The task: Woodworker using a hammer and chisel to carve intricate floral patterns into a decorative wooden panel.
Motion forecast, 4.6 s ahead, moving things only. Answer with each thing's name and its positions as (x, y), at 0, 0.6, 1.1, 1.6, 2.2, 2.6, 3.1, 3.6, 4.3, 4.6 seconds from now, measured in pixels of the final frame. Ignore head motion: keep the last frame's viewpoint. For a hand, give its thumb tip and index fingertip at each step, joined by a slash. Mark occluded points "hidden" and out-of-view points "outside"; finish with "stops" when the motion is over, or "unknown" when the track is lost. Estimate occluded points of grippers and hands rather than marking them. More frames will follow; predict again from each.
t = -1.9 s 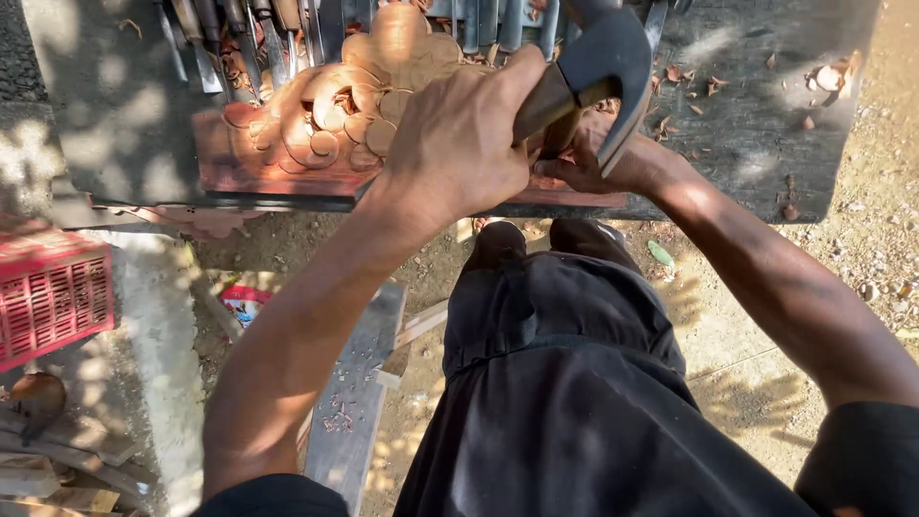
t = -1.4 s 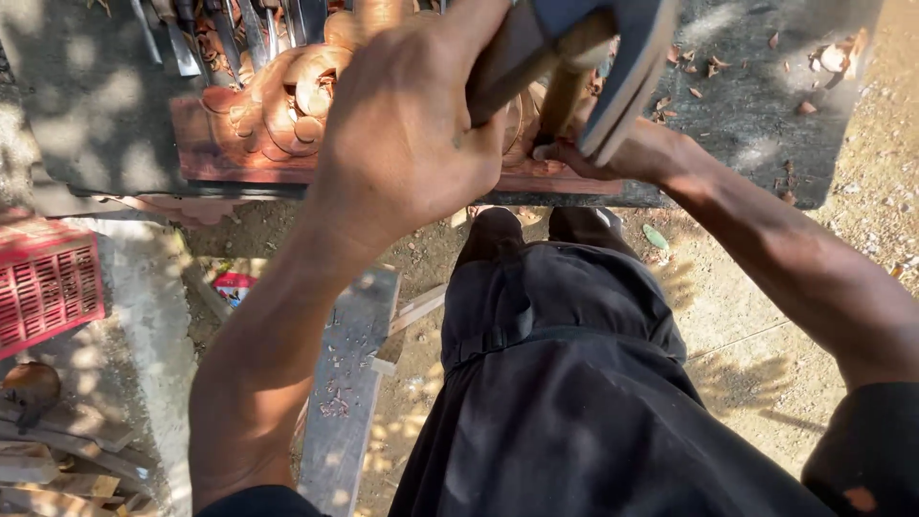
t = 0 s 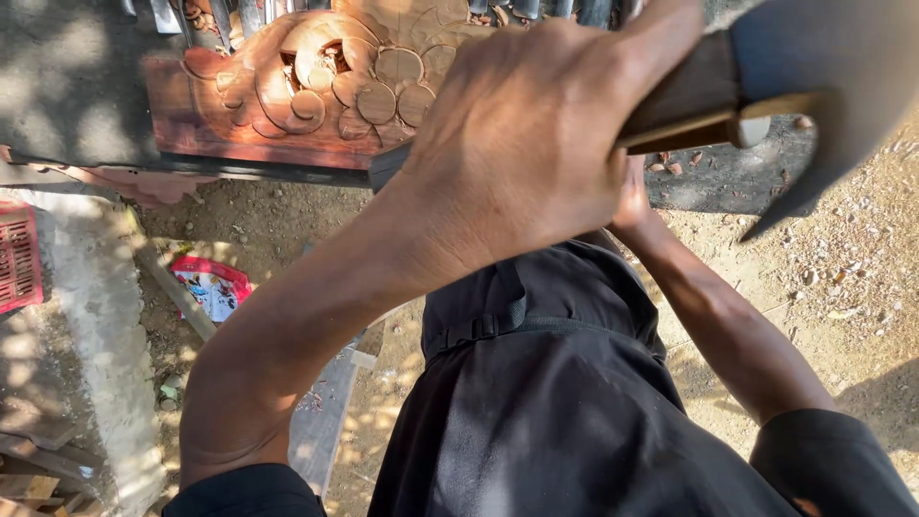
left hand: (634, 130)/(671, 37) (674, 169)/(714, 122) (529, 224)/(507, 191) (537, 365)/(514, 361) (569, 352)/(539, 349) (576, 327)/(564, 339) (569, 350)/(560, 378) (587, 329)/(572, 342) (550, 286)/(549, 299) (582, 260)/(565, 262)
right hand: (584, 153)/(586, 128) (536, 168)/(531, 156) (546, 77)/(542, 63) (560, 307)/(531, 263) (562, 275)/(541, 233) (569, 273)/(558, 225) (574, 264)/(558, 219) (591, 256)/(554, 215) (556, 217)/(521, 192) (563, 208)/(524, 184)

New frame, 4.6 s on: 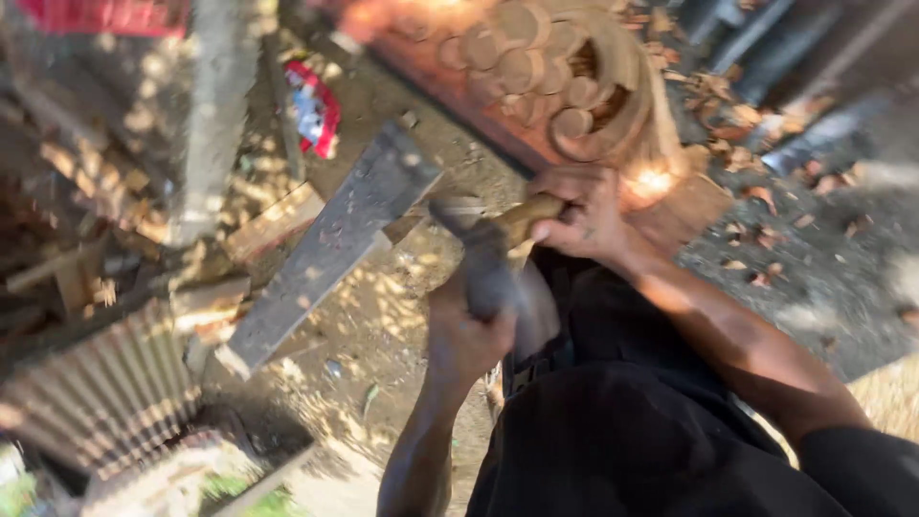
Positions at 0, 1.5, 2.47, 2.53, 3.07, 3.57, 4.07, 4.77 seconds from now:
left hand: (507, 295)/(495, 287) (461, 346)/(448, 343) (495, 351)/(480, 354) (516, 348)/(498, 334) (490, 335)/(477, 336) (445, 293)/(432, 292) (391, 244)/(385, 217) (329, 204)/(273, 175)
right hand: (534, 241)/(536, 196) (512, 298)/(547, 262) (517, 291)/(543, 261) (520, 292)/(546, 263) (581, 342)/(610, 272) (893, 89)/(877, 82) (589, 204)/(596, 195) (635, 203)/(642, 208)

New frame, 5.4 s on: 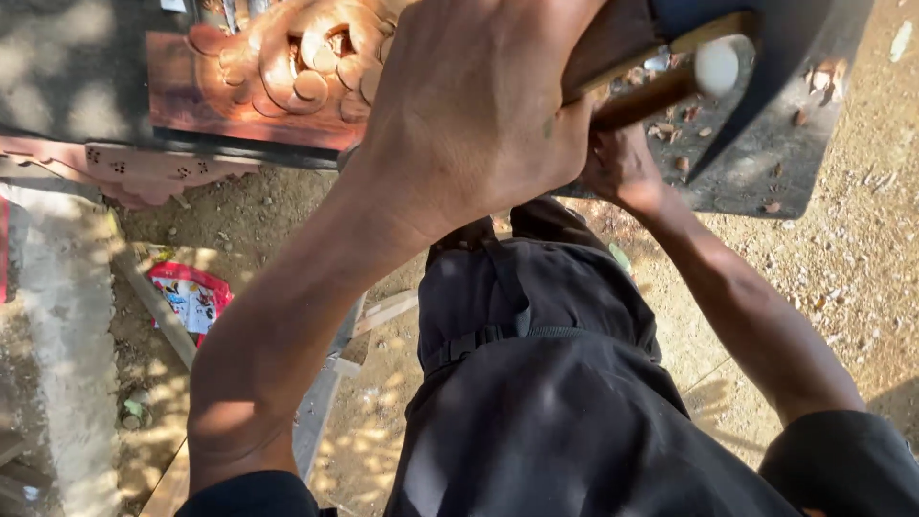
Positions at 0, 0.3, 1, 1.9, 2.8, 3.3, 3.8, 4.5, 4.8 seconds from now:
left hand: (585, 87)/outside (614, 100)/outside (650, 112)/(702, 29) (469, 282)/(445, 267) (564, 344)/(560, 366) (561, 346)/(547, 365) (578, 311)/(569, 318) (538, 312)/(531, 330) (552, 300)/(524, 300)
right hand: (567, 155)/(570, 134) (581, 147)/(603, 95) (551, 148)/(589, 82) (543, 271)/(537, 226) (575, 253)/(558, 219) (572, 242)/(556, 214) (585, 237)/(562, 216) (572, 244)/(542, 209) (562, 235)/(530, 198)

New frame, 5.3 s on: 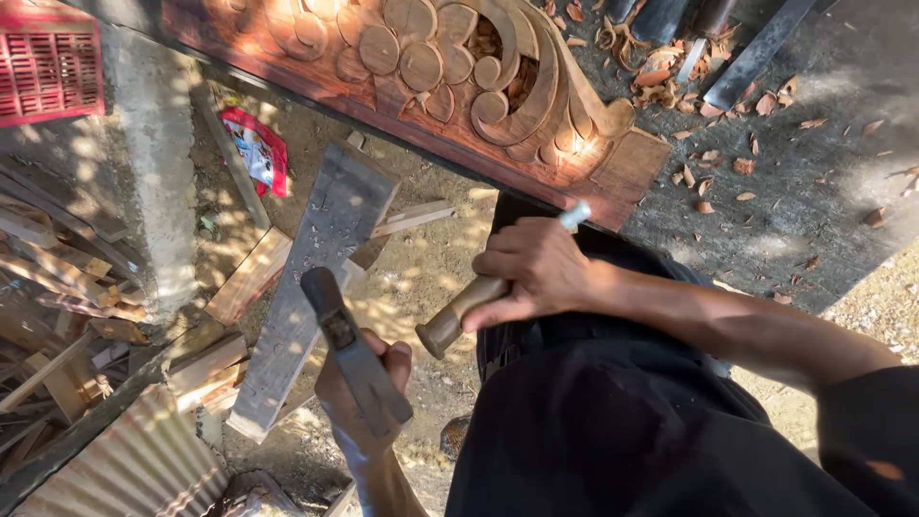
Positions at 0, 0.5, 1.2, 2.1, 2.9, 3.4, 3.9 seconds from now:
left hand: (398, 345)/(385, 349) (413, 351)/(398, 354) (380, 275)/(363, 264) (304, 133)/(279, 117) (347, 120)/(323, 102) (327, 228)/(303, 185) (364, 266)/(336, 215)
right hand: (475, 337)/(489, 274) (447, 279)/(473, 240) (482, 271)/(500, 252) outside outside (387, 297)/(410, 263) (435, 235)/(461, 209)

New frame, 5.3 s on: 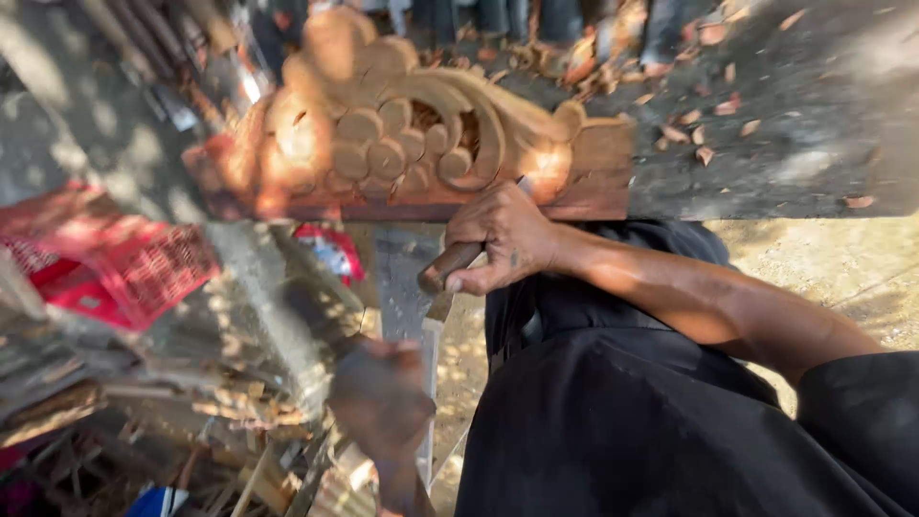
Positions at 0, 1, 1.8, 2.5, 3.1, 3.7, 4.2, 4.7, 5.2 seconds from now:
left hand: (388, 351)/(380, 356) (371, 377)/(276, 358) (169, 500)/(204, 500) (416, 308)/(398, 298) (535, 221)/(546, 146) (774, 233)/outside (564, 256)/(721, 208) (312, 353)/(251, 329) (419, 336)/(399, 304)
right hand: (447, 290)/(461, 265) (459, 287)/(475, 261) (448, 262)/(462, 248) (490, 241)/(506, 267) (671, 109)/(644, 161) (660, 139)/(687, 102) (554, 192)/(526, 181) (472, 224)/(488, 249) (479, 220)/(491, 246)

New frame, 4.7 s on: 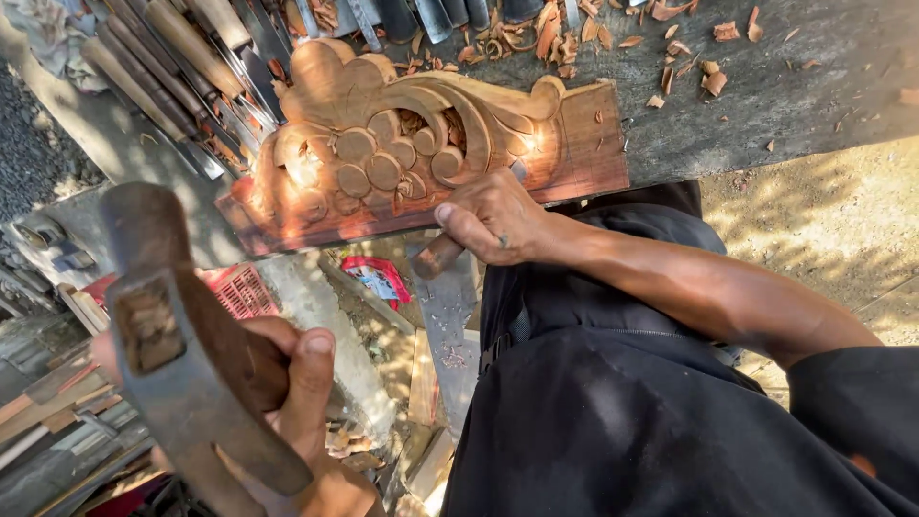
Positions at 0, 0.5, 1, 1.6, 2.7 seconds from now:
left hand: (307, 347)/(247, 329) (414, 327)/(389, 298) (366, 381)/(322, 380) (422, 304)/(347, 283) (522, 312)/(525, 310)
right hand: (447, 215)/(471, 237) (452, 210)/(473, 234) (455, 235)/(480, 244) (549, 178)/(533, 160) (522, 106)/(514, 66)

